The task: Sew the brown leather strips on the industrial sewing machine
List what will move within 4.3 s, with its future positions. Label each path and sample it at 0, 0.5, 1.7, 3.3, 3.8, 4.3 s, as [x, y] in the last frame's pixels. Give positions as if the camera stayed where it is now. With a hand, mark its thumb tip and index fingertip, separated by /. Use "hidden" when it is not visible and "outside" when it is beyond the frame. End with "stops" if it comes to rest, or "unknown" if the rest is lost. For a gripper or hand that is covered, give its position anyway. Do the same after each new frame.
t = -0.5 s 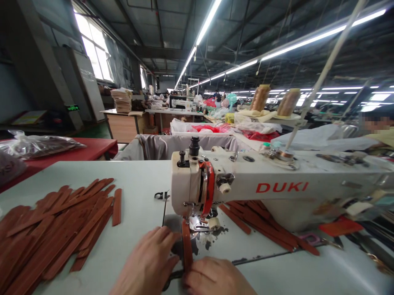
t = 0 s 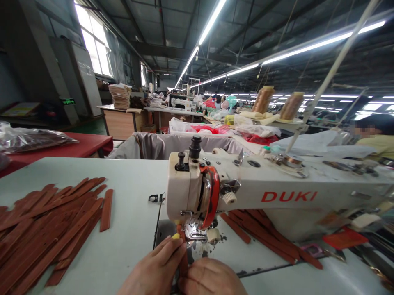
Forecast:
brown leather strip: [183, 254] [185, 249] [167, 211] [135, 213] stops
brown leather strip: hidden [229, 221] hidden [181, 236] [179, 248] [178, 259]
left hand: [173, 265]/[196, 249] [175, 265]/[193, 246] [159, 225]/[172, 227] [170, 267]/[190, 244] unknown
right hand: [184, 290]/[179, 290] [228, 224]/[220, 220] unknown

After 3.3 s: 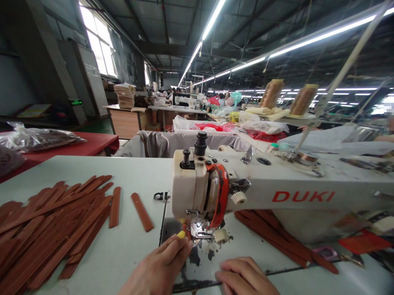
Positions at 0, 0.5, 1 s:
brown leather strip: [187, 235] [185, 246] [184, 257]

